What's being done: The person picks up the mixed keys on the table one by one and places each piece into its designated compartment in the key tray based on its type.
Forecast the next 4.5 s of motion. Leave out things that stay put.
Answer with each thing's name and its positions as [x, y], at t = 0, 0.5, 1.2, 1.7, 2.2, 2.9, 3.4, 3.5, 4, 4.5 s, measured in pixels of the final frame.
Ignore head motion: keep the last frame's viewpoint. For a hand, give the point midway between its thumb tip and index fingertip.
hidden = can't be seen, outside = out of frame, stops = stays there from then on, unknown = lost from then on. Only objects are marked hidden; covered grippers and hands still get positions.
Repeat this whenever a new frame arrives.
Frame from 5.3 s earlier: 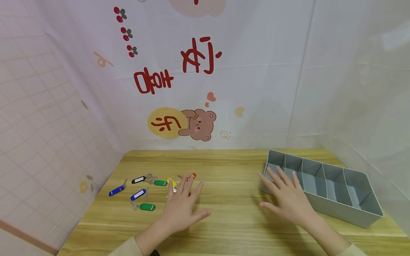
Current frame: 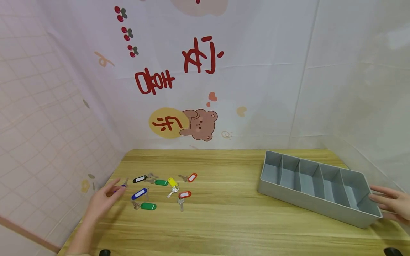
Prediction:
gray five-compartment tray: hidden hidden [277, 184] [261, 183] [249, 183] [243, 184] stops

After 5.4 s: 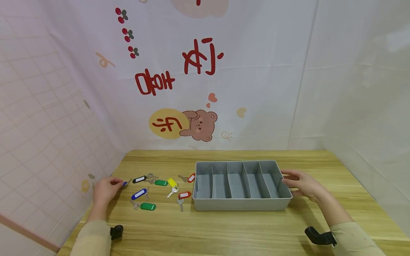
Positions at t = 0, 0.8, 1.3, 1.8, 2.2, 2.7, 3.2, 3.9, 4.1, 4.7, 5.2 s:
key with blue tag: [126, 183] [129, 181] [138, 179] [150, 176] [158, 176] [168, 175] [179, 174] [198, 172] [206, 174] [222, 178] [234, 179]
left hand: [121, 184] [124, 178] [133, 173] [143, 169] [152, 169] [163, 169] [175, 167] [196, 165] [202, 167] [220, 170] [234, 170]

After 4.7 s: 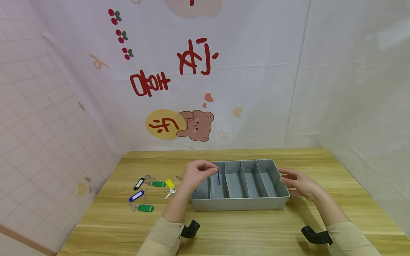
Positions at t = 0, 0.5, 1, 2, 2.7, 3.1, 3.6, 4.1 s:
key with blue tag: [218, 178] [231, 179] [245, 177] [264, 177] [268, 171] [269, 172] stops
left hand: [217, 170] [232, 170] [245, 168] [265, 168] [271, 163] [270, 163] [271, 166] [271, 168]

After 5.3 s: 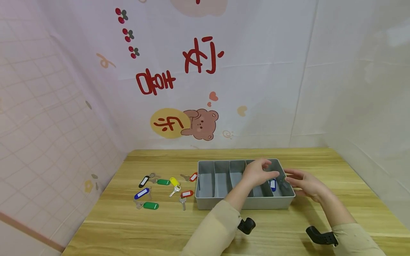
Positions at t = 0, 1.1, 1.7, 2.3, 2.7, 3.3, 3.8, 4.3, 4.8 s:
left hand: [277, 169] [277, 171] [262, 170] [240, 166] [228, 166] [211, 167] [194, 170] [175, 171] [160, 174]

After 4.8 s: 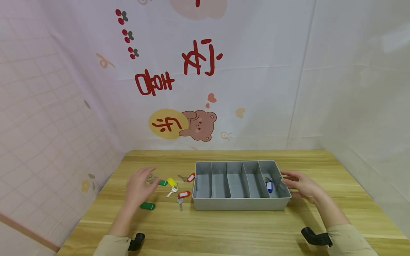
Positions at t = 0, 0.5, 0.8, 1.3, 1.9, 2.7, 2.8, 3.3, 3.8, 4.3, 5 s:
left hand: [158, 175] [147, 177] [146, 181] [146, 186] [146, 188] [146, 188] [146, 188] [146, 188] [146, 188] [145, 186] [146, 183]

